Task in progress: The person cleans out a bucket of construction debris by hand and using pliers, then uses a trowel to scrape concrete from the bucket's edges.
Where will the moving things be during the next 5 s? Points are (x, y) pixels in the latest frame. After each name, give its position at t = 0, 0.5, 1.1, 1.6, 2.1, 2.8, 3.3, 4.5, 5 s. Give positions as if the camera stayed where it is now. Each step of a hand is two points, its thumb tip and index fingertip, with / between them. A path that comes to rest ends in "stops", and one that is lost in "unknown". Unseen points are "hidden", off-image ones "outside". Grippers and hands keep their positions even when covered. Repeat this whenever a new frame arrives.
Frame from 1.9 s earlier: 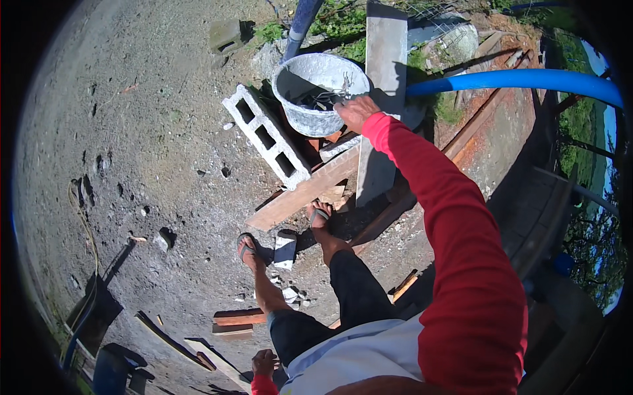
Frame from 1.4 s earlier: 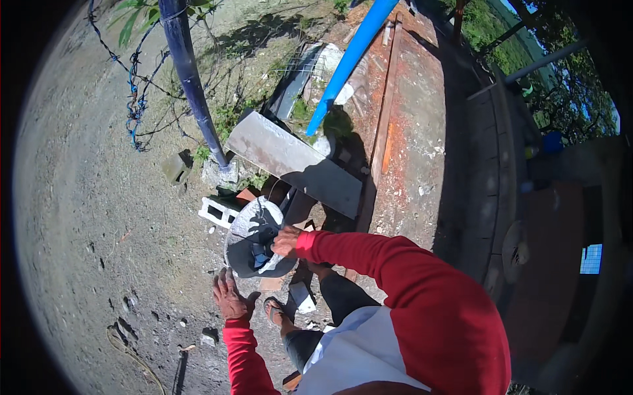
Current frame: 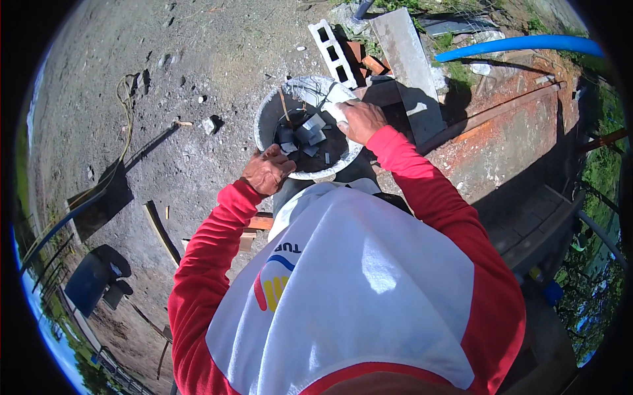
cement-stained bucket with wire handle: (309, 128) (274, 138) (260, 150) (250, 154) (203, 216) (177, 280) (134, 281) (147, 324) (143, 335)
small gray cylindrical cup: (338, 102) (273, 133) (272, 152) (259, 160) (190, 207) (164, 287) (126, 281) hidden hidden
pile of metal scraps and debris: (306, 134) (255, 144) (243, 156) (238, 165) (207, 222) (186, 283) (138, 283) hidden hidden
left hand: (283, 177)/(289, 170) (251, 188)/(254, 183) (245, 200)/(248, 195) (237, 203)/(239, 199) (224, 244)/(221, 242) (198, 291)/(194, 287) (149, 290)/(144, 288) (147, 322)/(150, 324) (142, 335)/(144, 336)
right hand: (338, 122)/(339, 105) (284, 140)/(280, 116) (291, 159)/(291, 154) (274, 175)/(280, 160) (222, 196)/(224, 182) (174, 271)/(170, 264) (136, 271)/(134, 265) (118, 249)/(118, 243) (104, 291)/(103, 288)

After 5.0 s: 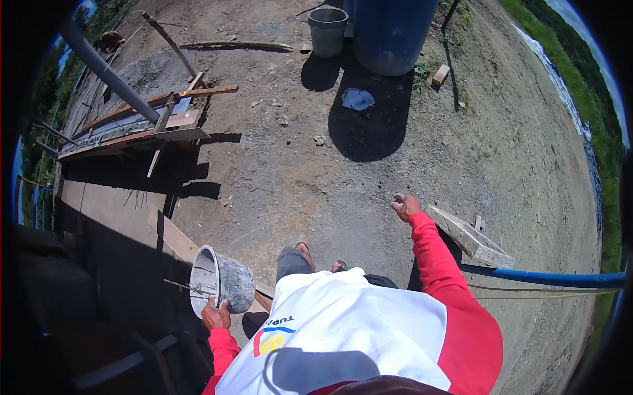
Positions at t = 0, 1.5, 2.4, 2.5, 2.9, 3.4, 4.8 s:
cement-stained bucket with wire handle: (222, 283) (250, 13) outside outside outside outside outside
left hand: (226, 301)/(221, 299) (237, 18)/(238, 16) (243, 1)/outside (241, 0)/outside outside outside outside
right hand: (392, 206)/(396, 199) (318, 28)/(322, 31) (318, 54)/(317, 57) (327, 48)/(327, 50) (318, 29)/(319, 30) outside outside

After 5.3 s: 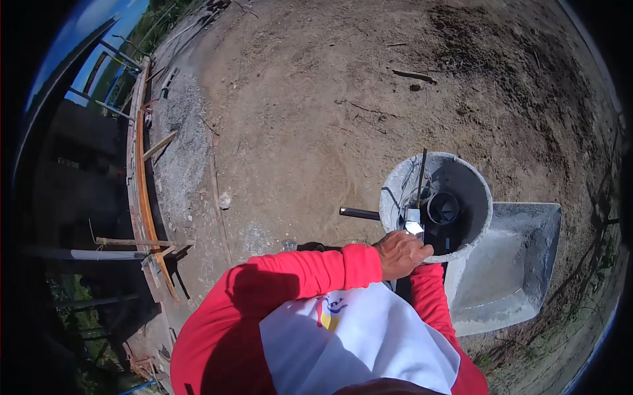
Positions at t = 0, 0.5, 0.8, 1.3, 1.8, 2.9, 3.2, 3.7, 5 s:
cement-stained bucket with wire handle: (436, 206) (211, 230) (178, 281) (186, 310) (176, 326) (152, 345) (148, 347) (149, 356) (122, 310)
small gray cylindrical cup: (443, 207) (443, 207) (443, 207) hidden hidden (147, 343) (149, 344) (135, 354) (146, 290)
pile of metal scraps and debris: (416, 217) hidden hidden hidden hidden (155, 349) (153, 353) (151, 358) hidden
left hand: (416, 261)/(420, 254) (228, 249)/(224, 245) (193, 285)/(189, 283) (191, 315)/(190, 320) (181, 328)/(181, 331) (158, 348)/(156, 348) (152, 351)/(151, 351) (153, 360)/(152, 360) (122, 316)/(121, 315)
right hand: (441, 227)/(424, 215) (349, 227)/(353, 232) (352, 224)/(354, 227) (266, 198)/(268, 198) (210, 196)/(211, 197) (157, 336)/(159, 335) (157, 339)/(160, 338) (143, 352)/(142, 348) (153, 288)/(154, 289)

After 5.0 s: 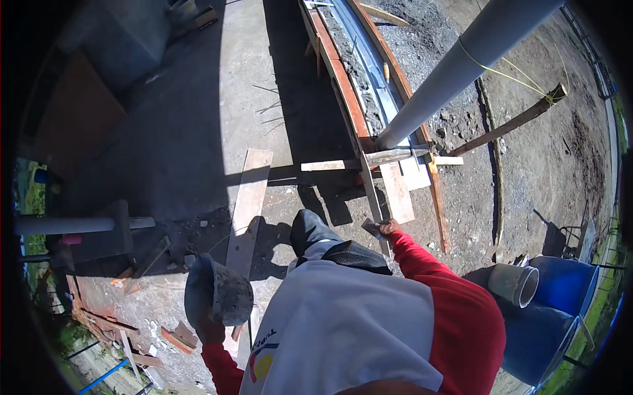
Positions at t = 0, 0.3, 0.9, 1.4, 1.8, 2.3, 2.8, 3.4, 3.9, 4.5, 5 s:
cement-stained bucket with wire handle: (219, 292) (187, 243) (160, 136) (218, 17) outside outside (232, 4) (249, 5) (253, 7) (272, 20) (276, 27)
small gray cylindrical cup: (373, 228) (344, 197) (299, 86) (304, 40) (330, 19) (326, 14) (275, 37) (241, 62) (230, 76) (259, 40) (261, 48)
pile of metal scraps and debris: hidden hidden hidden (211, 45) (261, 25) (249, 26) hidden hidden hidden hidden (289, 42)
left hand: (222, 318)/(211, 311) (178, 264)/(168, 259) (152, 141)/(148, 141) (200, 30)/(202, 28) outside outside (222, 5)/(224, 5) (239, 6)/(239, 5) (248, 6)/(250, 4) (276, 24)/(279, 24) (282, 31)/(284, 30)
right hand: (378, 225)/(378, 228) (350, 197)/(353, 202) (306, 98)/(311, 103) (305, 55)/(310, 60) (330, 32)/(334, 36) (329, 27)/(332, 33) (276, 51)/(275, 58) (238, 72)/(236, 81) (226, 82)/(222, 91) (254, 44)/(252, 47) (257, 48)/(254, 50)

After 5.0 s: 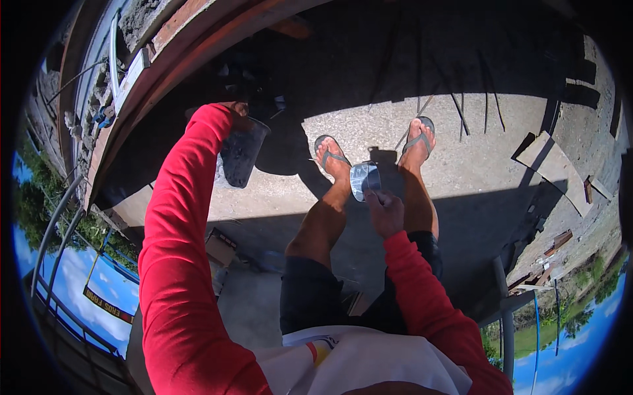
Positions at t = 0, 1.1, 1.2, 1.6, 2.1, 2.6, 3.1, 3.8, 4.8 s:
cement-stained bucket with wire handle: (237, 148) (197, 304) (198, 314) (206, 345) (237, 361) (161, 368) hidden hidden hidden
small gray cylindrical cup: (365, 182) (377, 234) (363, 246) (358, 285) (458, 302) (159, 122) hidden outside outside
left hand: (249, 126)/(239, 121) (239, 324)/(235, 320) (236, 331)/(236, 330) (246, 355)/(247, 354) (271, 363)/(265, 359) (210, 377)/(205, 376) unknown
right hand: (369, 193)/(370, 196) (377, 261)/(387, 252) (365, 272)/(377, 263) (361, 311)/(375, 296) (449, 330)/(463, 308) outside/(345, 189) unknown

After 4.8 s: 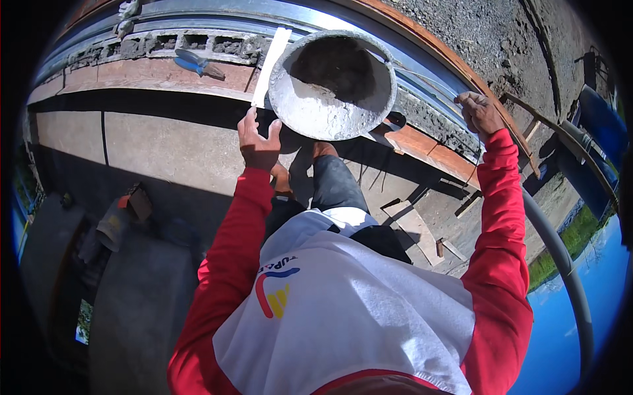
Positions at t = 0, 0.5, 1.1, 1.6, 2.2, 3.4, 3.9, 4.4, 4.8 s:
cement-stained bucket with wire handle: (332, 86) (338, 84) (338, 89) (338, 90) (345, 81) (320, 82) (317, 83) stops
left hand: (287, 122)/(268, 105) (295, 114)/(285, 103) (264, 138)/(287, 142) (312, 146)/(320, 174) (327, 102)/(316, 136) (297, 111)/(292, 111) (314, 126)/(315, 127) (297, 101)/(301, 105) (295, 103)/(304, 107)
right hand: (463, 96)/(459, 103) (468, 67)/(474, 68) (371, 87)/(366, 86) (375, 86)/(369, 84) (363, 122)/(373, 126) (331, 129)/(325, 129) (325, 130)/(324, 128) (323, 138)/(326, 133) (323, 136)/(322, 136)

